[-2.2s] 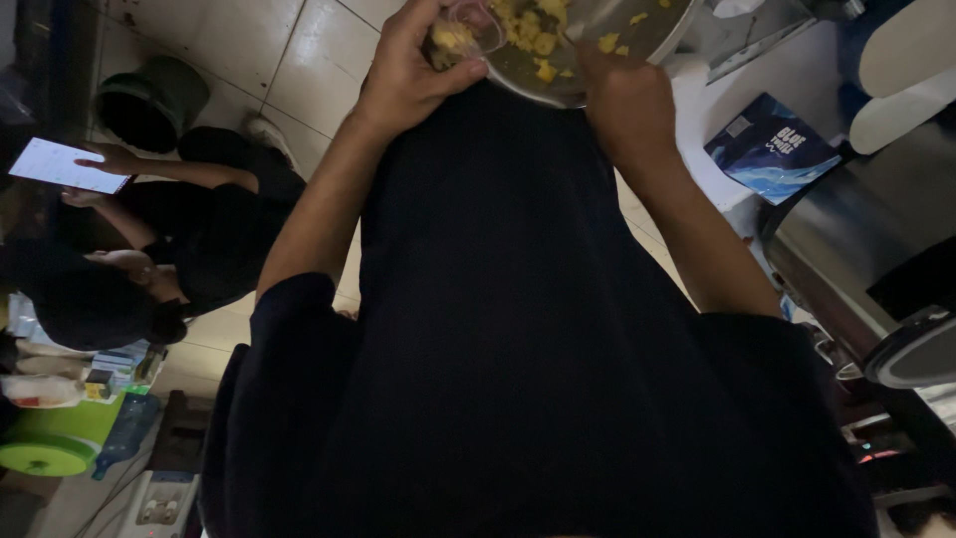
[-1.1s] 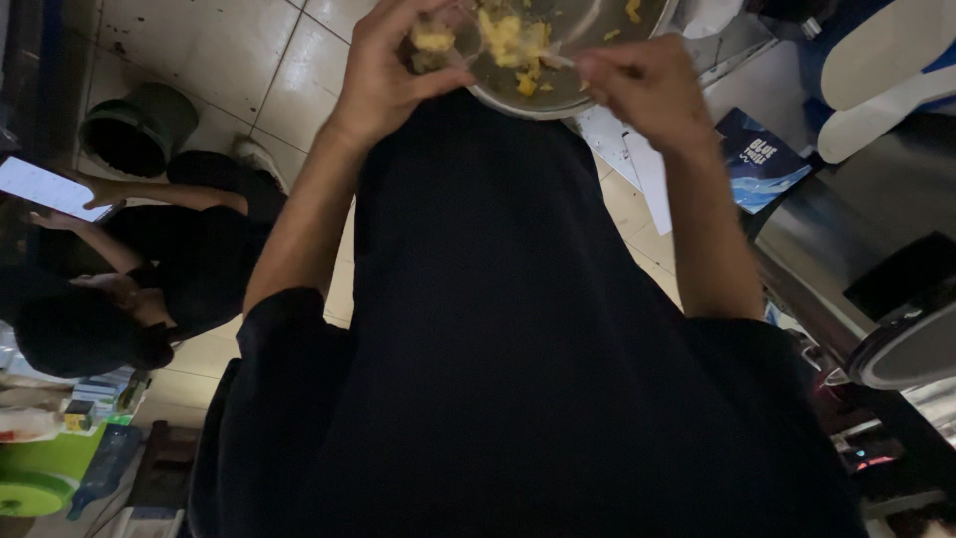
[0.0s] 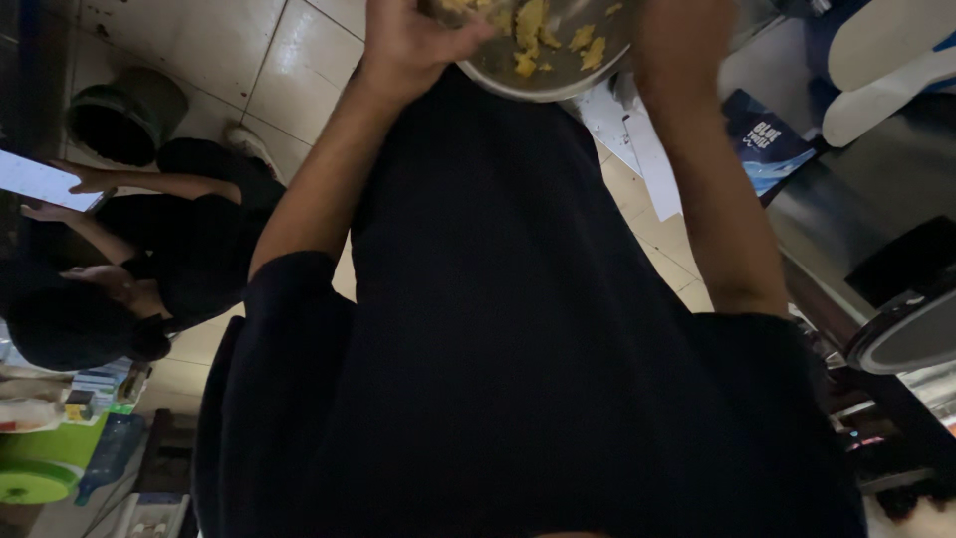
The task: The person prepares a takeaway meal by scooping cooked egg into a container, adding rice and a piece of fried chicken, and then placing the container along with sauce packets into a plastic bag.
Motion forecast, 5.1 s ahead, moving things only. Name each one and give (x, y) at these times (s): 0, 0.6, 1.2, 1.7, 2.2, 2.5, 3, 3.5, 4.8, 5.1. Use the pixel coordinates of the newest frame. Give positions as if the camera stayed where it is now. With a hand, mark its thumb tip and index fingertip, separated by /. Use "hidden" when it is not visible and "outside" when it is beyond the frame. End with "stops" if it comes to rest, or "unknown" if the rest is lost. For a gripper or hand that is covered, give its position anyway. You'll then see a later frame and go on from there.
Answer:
metal spoon: hidden hidden (605, 28) (594, 4) outside outside (677, 13) (680, 44) hidden hidden
small clear bag of egg: hidden (416, 18) (465, 13) outside outside outside outside (623, 2) (652, 227) (660, 226)
right hand: outside (553, 38)/(548, 29) (634, 59)/(628, 44) unknown

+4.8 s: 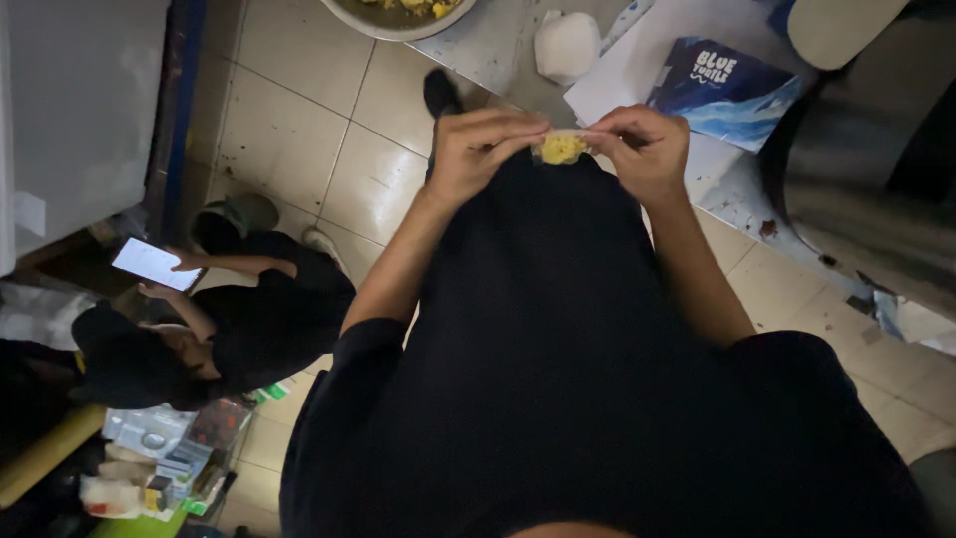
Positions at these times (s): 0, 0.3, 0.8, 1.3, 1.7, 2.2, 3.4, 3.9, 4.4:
metal bowl of scrambled egg: (397, 9) (397, 9) (397, 9) (397, 9) (397, 9) outside outside hidden hidden
small clear bag of egg: (560, 146) (565, 141) (579, 135) (581, 119) (740, 76) (793, 46) hidden hidden hidden
left hand: (538, 142)/(543, 125) (543, 133)/(545, 121) (580, 127)/(577, 113) (566, 110)/(565, 101) outside (452, 82)/(443, 76) (883, 260)/(889, 250) (878, 295)/(900, 244) (822, 317)/(802, 294)
right hand: (590, 131)/(592, 129) (596, 128)/(602, 126) (594, 122)/(600, 117) (600, 100)/(605, 95) (749, 83)/(769, 67) (675, 219)/(688, 177) outside unknown

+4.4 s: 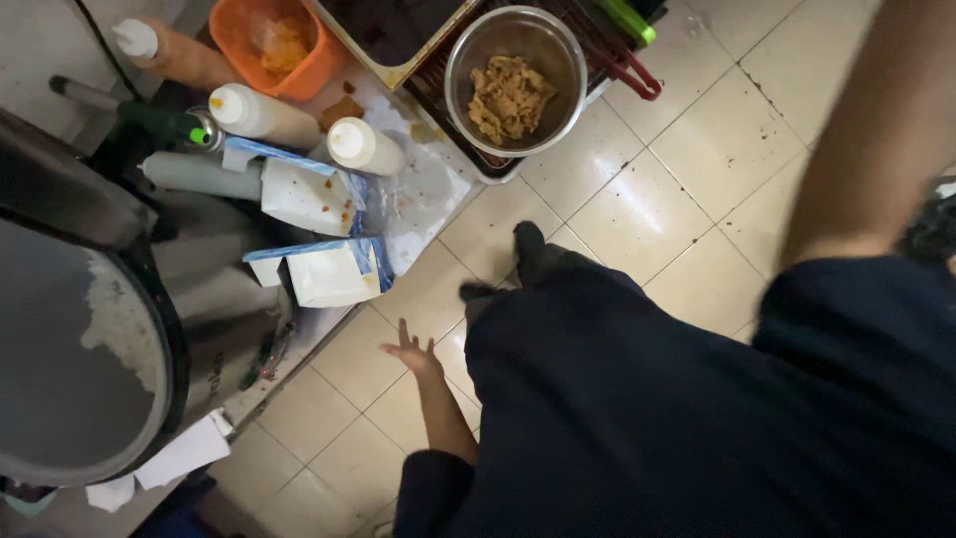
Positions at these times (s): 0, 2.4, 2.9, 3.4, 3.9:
metal bowl of fried chicken pieces: (515, 82) outside outside outside outside
left hand: (374, 345)/(395, 314) outside outside outside outside

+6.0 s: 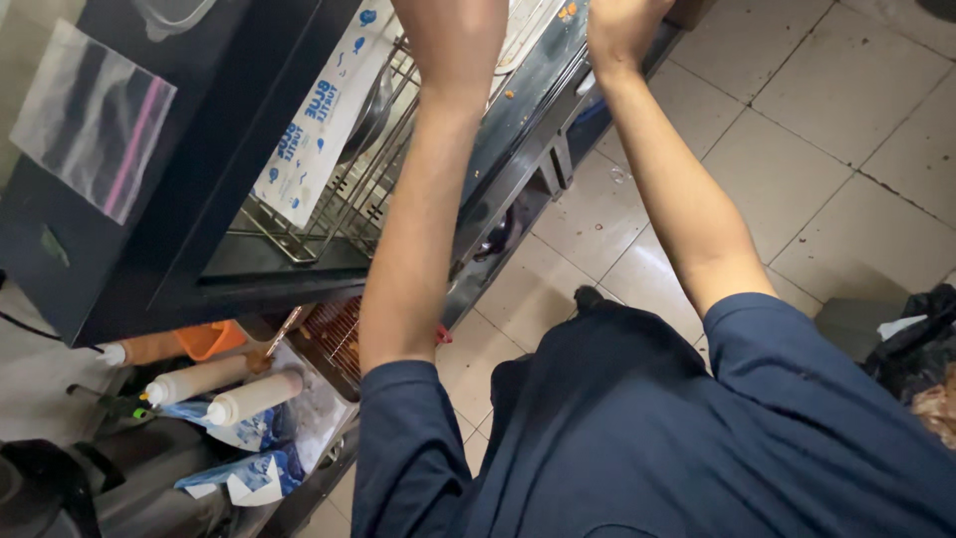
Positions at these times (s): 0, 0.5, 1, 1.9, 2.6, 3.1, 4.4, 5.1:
sliding glass door of food warmer: hidden (554, 42) (474, 134) hidden hidden hidden hidden hidden

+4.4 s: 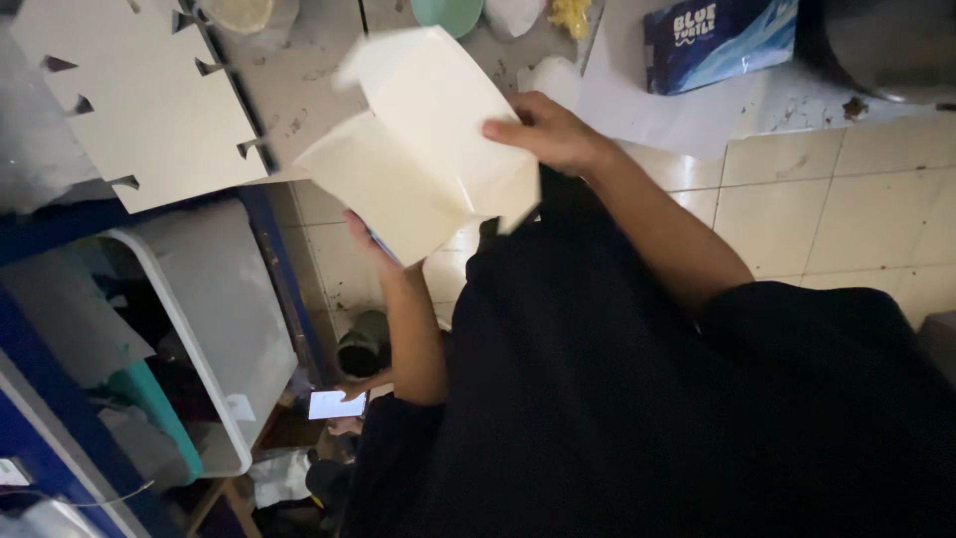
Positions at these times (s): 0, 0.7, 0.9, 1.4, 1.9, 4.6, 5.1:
blue and white takeaway box: (418, 157) (412, 112) (417, 111) (387, 101) (382, 102) hidden hidden
paper-wrapped rice portion: (554, 79) (531, 93) (537, 103) (414, 126) (407, 118) hidden hidden
left hand: (362, 214)/(381, 173) (438, 176)/(419, 153) (446, 182)/(423, 156) (440, 168)/(403, 144) (427, 168)/(398, 146) unknown
right hand: (482, 142)/(472, 125) (516, 122)/(545, 67) (514, 118)/(539, 75) (402, 117)/(414, 87) (527, 183)/(518, 162) outside outside

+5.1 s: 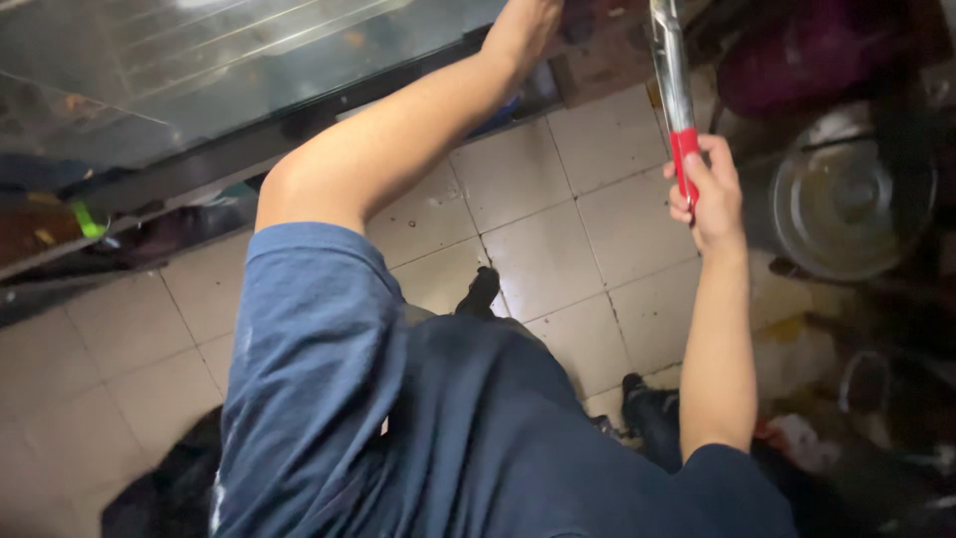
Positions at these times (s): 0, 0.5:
red-handled metal tongs: (678, 105) (500, 10)
right hand: (693, 154)/(689, 145) (522, 11)/(513, 11)

